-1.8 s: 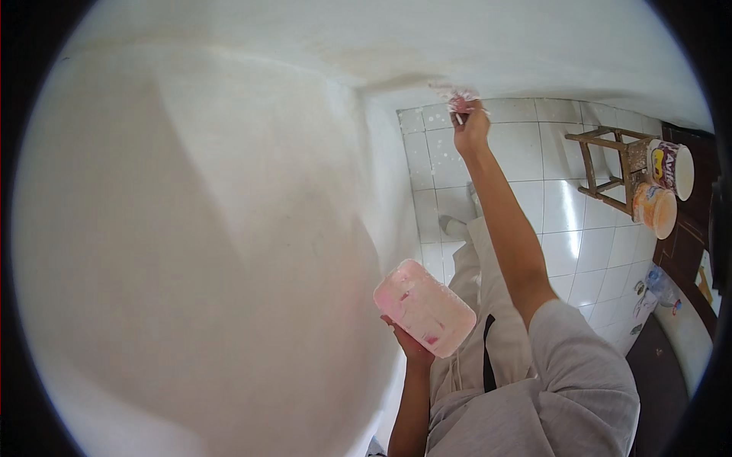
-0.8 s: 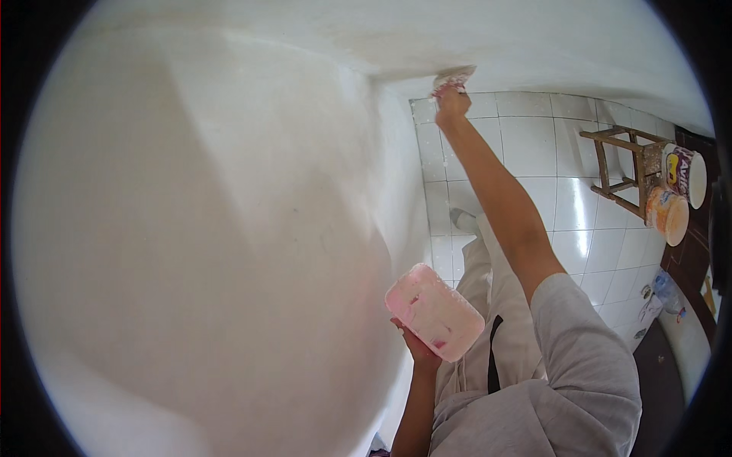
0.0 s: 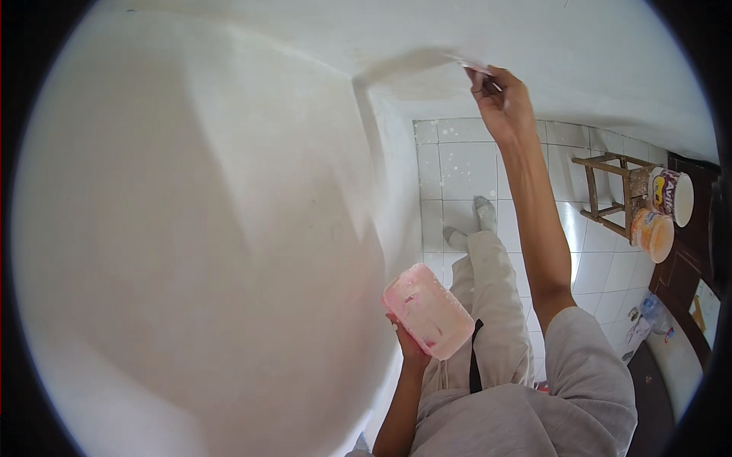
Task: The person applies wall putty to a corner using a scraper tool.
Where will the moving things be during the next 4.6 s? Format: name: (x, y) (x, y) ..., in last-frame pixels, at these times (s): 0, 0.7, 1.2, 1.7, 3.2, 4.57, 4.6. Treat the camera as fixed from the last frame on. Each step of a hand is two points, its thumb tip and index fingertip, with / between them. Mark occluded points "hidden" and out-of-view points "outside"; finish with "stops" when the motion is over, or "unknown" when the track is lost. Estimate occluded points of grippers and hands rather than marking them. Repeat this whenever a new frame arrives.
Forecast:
pink plastic putty tub: (428, 311) (429, 311) (430, 311) (412, 381) outside (427, 386) (427, 388)
red putty scraper: (472, 67) (413, 53) (479, 254) outside outside (388, 119) (394, 122)
right hand: (489, 72)/(484, 69) (438, 60)/(427, 59) (502, 264)/(495, 250) outside unknown

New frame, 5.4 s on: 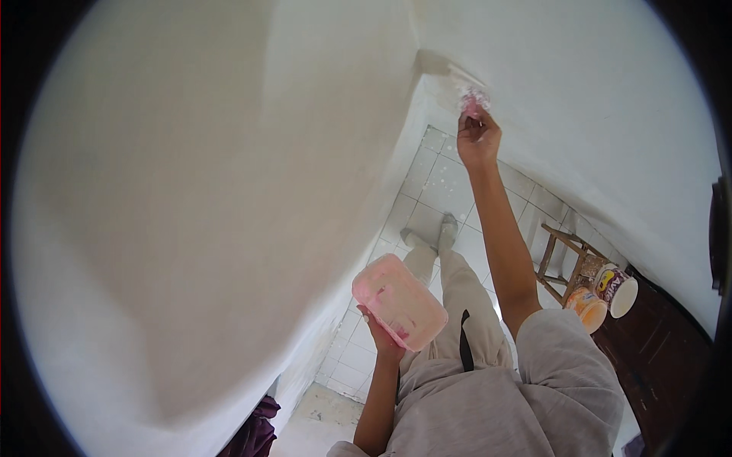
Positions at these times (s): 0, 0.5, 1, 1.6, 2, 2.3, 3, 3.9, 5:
pink plastic putty tub: (399, 303) (401, 299) (402, 296) (404, 292) (405, 290) (407, 285) (412, 275) (415, 266) (397, 269)
red putty scraper: (471, 94) (482, 94) (478, 104) (461, 115) (515, 81) (500, 143) (522, 153) (525, 115) (473, 146)
right hand: (478, 109)/(475, 105) (489, 102)/(487, 98) (476, 106)/(472, 102) (464, 118)/(463, 114) (521, 103)/(519, 98) (509, 150)/(503, 145) (527, 160)/(525, 155) (532, 120)/(530, 116) (499, 147)/(491, 140)

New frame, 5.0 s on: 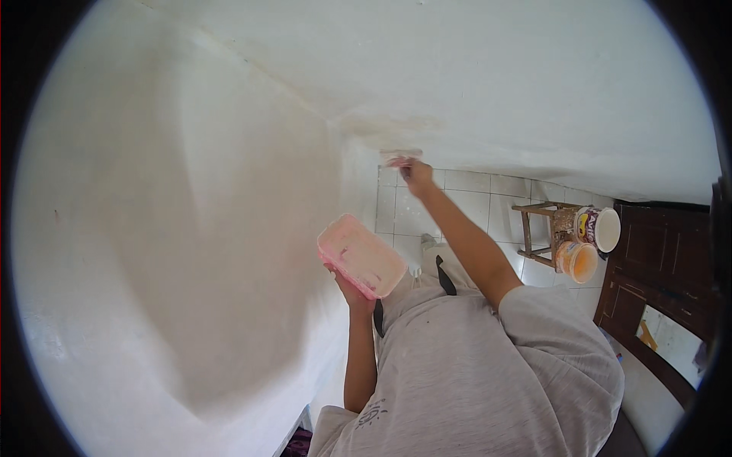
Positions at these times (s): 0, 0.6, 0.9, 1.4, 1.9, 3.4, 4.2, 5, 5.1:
pink plastic putty tub: (361, 256) (374, 248) (373, 250) (373, 259) (368, 264) (371, 266) (372, 267) (374, 261) (375, 260)
red putty scraper: (401, 161) (461, 144) (450, 153) (434, 126) (443, 125) (402, 121) (452, 133) (488, 145) (481, 155)
left hand: (336, 258)/(357, 237) (337, 256)/(359, 237) (336, 256)/(356, 238) (341, 256)/(360, 245) (337, 261)/(355, 251) (342, 262)/(362, 253) (343, 262)/(363, 255) unknown
right hand: (420, 154)/(413, 152) (474, 153)/(469, 150) (458, 168)/(457, 162) (426, 130)/(433, 128) (437, 135)/(443, 133) (399, 135)/(408, 130) (443, 134)/(449, 134) (493, 148)/(491, 145) (484, 154)/(483, 153)

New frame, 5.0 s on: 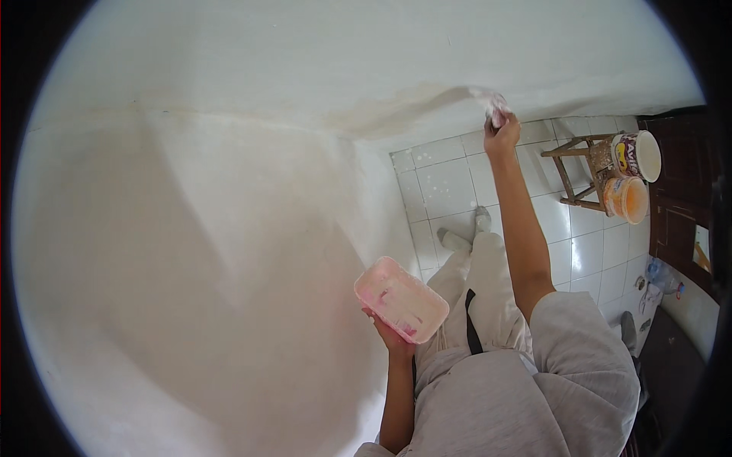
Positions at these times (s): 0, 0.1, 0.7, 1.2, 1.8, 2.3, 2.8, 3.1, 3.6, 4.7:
pink plastic putty tub: (405, 298) (405, 298) (404, 298) (404, 297) (405, 298) (402, 289) (405, 283) (404, 301) (441, 300) (446, 261)
red putty scraper: (492, 104) (487, 119) (486, 116) (463, 91) (394, 115) (466, 95) (460, 322) (427, 344) (455, 362) (462, 298)
right hand: (498, 106)/(495, 103) (490, 117)/(489, 115) (493, 117)/(487, 114) (477, 103)/(471, 99) (408, 130)/(403, 132) (481, 106)/(476, 102) (483, 335)/(495, 326) (454, 350)/(458, 340) (497, 364)/(510, 352) (490, 308)/(487, 274)

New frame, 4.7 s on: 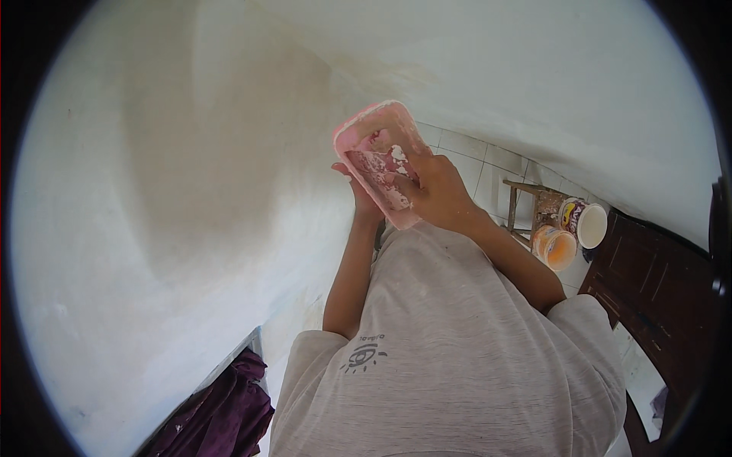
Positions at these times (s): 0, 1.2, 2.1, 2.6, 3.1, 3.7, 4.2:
pink plastic putty tub: (382, 160) (360, 188) (352, 198) stops
red putty scraper: (382, 167) (443, 98) (444, 98) (425, 107) (456, 81) (445, 95) (446, 110)
left hand: (328, 167)/(363, 133) (326, 185)/(350, 175) (323, 191)/(345, 185) stops
right hand: (395, 178)/(400, 162) (446, 101)/(445, 99) (441, 99)/(446, 98) (425, 107)/(427, 106) (461, 91)/(463, 90) (444, 92)/(447, 92) (451, 111)/(451, 111)

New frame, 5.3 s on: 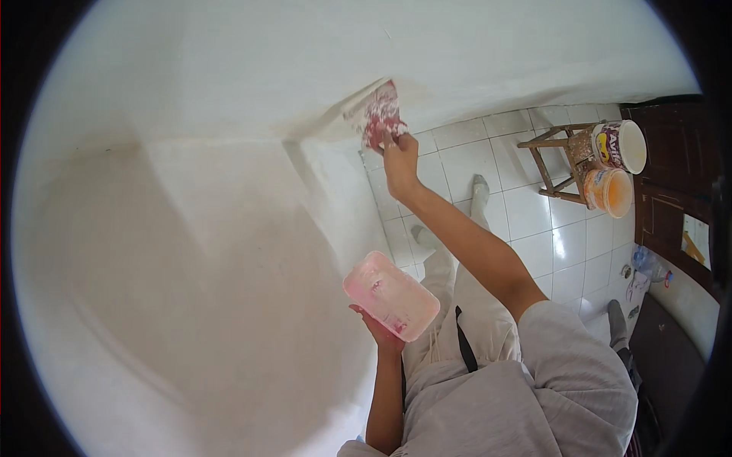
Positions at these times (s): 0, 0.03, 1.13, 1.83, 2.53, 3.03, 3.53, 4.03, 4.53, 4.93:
red putty scraper: (377, 113) (378, 121) (421, 112) (412, 108) (414, 113) (417, 117) (348, 112) (411, 85) (434, 90) (374, 127)
right hand: (389, 125)/(385, 125) (388, 132)/(384, 131) (416, 120)/(420, 114) (410, 110)/(410, 107) (415, 114)/(415, 112) (418, 118)/(419, 113) (351, 124)/(350, 120) (429, 90)/(422, 88) (428, 97)/(440, 90) (377, 136)/(375, 128)

